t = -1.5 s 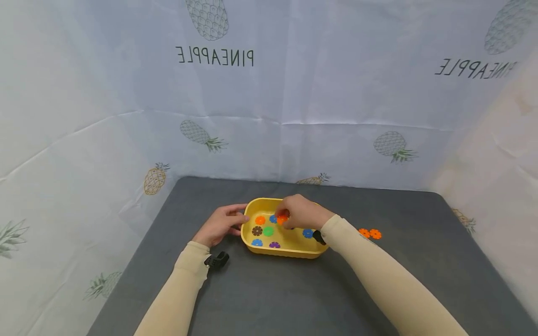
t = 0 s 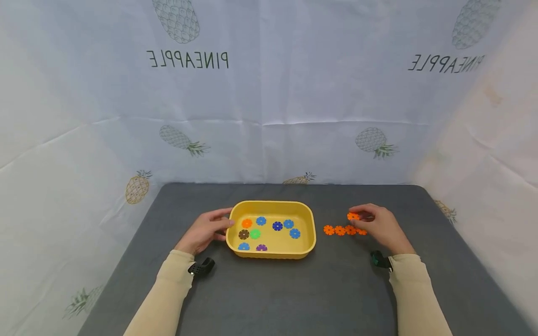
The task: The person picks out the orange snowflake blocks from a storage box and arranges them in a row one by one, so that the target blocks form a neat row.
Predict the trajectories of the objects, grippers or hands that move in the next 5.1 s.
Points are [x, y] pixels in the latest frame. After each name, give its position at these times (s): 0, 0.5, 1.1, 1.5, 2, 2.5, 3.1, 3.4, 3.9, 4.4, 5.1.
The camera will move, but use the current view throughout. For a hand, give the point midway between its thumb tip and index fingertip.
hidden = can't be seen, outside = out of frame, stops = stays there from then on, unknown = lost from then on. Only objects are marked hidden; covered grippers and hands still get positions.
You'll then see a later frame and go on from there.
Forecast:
orange snowflake block: [353, 217] [372, 223] [373, 227] stops
orange snowflake block: [247, 223] [247, 223] [247, 223] [247, 223] [247, 223] [247, 223] [247, 223] [245, 221] [244, 221] [249, 217] [277, 202]
right hand: [352, 219] [371, 226] [373, 230] [372, 231] [370, 224] [288, 206] [241, 224] [240, 227] [240, 228] [243, 222] [273, 205]

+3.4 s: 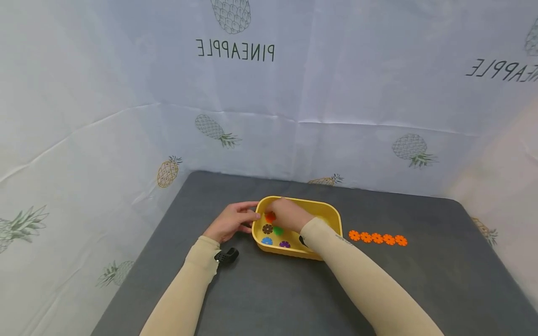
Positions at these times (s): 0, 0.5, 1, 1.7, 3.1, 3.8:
orange snowflake block: [270, 217] [269, 217] [276, 213] [306, 201] [412, 233] [412, 238]
right hand: [267, 223] [267, 224] [272, 219] [304, 205] [415, 237] [417, 241]

